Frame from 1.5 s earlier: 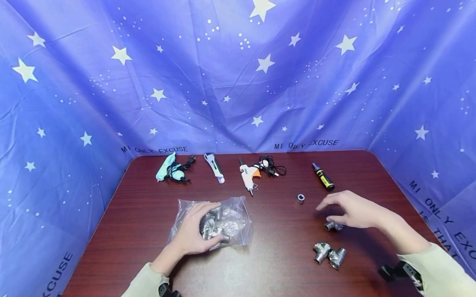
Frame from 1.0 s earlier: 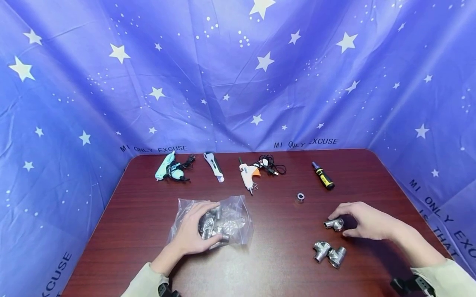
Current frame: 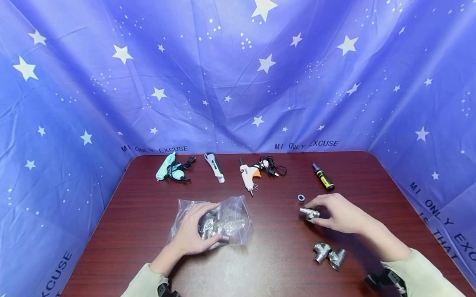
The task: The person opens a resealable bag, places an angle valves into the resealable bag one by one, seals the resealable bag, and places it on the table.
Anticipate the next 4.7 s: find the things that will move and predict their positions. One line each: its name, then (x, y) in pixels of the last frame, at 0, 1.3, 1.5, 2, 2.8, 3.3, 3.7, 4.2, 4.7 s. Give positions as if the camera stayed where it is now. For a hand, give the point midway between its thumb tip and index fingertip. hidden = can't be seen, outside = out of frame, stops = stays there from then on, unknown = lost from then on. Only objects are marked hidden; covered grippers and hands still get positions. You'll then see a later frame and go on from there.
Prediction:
metal angle valve: (310, 214) (234, 220) (231, 221) hidden hidden hidden hidden hidden hidden
right hand: (312, 216) (235, 227) (234, 227) (231, 229) (258, 216) (298, 206) (319, 221) (323, 252) (324, 258)

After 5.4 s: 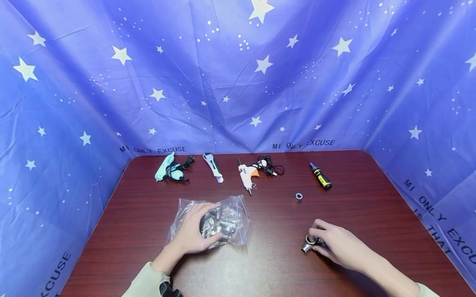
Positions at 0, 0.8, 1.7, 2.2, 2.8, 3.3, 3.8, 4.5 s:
metal angle valve: (310, 243) (274, 210) (240, 213) hidden hidden hidden hidden hidden
metal angle valve: (326, 248) (318, 242) (318, 242) (318, 242) (318, 242) (317, 236) (291, 219) (253, 215)
right hand: (316, 249) (282, 215) (241, 215) (239, 212) (300, 227) (317, 239) (293, 223) (254, 219)

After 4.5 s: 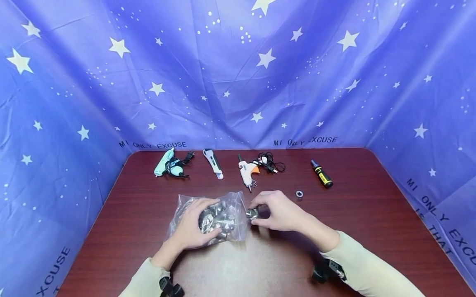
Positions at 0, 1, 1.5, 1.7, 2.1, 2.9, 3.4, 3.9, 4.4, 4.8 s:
clear resealable bag: (210, 218) (211, 218) (212, 219) (214, 221) (214, 222) (242, 211) (252, 204) stops
left hand: (223, 216) (224, 217) (229, 213) (237, 198) (244, 197) (227, 175) (223, 175) (225, 180) (232, 182) (234, 181)
right hand: (254, 217) (237, 216) (246, 217) (253, 228) (246, 241) (283, 199) (294, 179) (297, 174) (252, 177) (240, 183)

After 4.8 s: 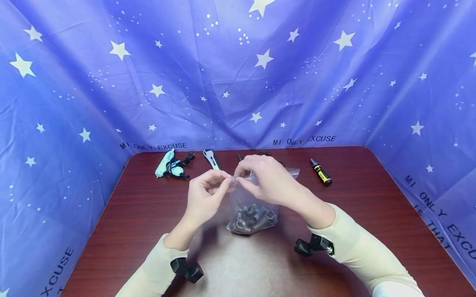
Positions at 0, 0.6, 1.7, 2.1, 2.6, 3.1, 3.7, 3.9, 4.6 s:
left hand: (234, 180) (237, 178) (237, 180) (241, 180) (239, 180) (239, 178) (245, 179) (247, 180) (250, 180)
right hand: (240, 181) (244, 179) (253, 178) (250, 179) (257, 179) (261, 176) (255, 178) (257, 180) (264, 179)

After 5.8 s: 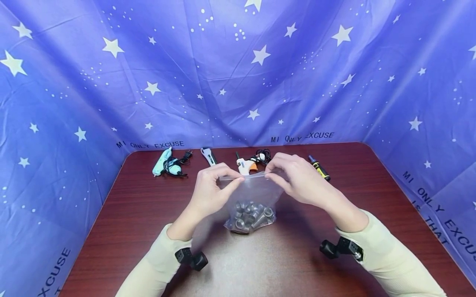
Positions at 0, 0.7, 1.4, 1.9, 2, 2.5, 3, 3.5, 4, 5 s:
right hand: (269, 176) (275, 177) (280, 175) (284, 174) (286, 174) (289, 174) (291, 174) (293, 174) (295, 173) (298, 168)

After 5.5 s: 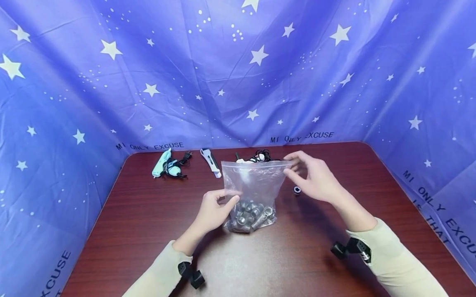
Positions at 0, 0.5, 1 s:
left hand: (244, 197) (245, 201) (243, 210)
right hand: (288, 169) (265, 204) (268, 213)

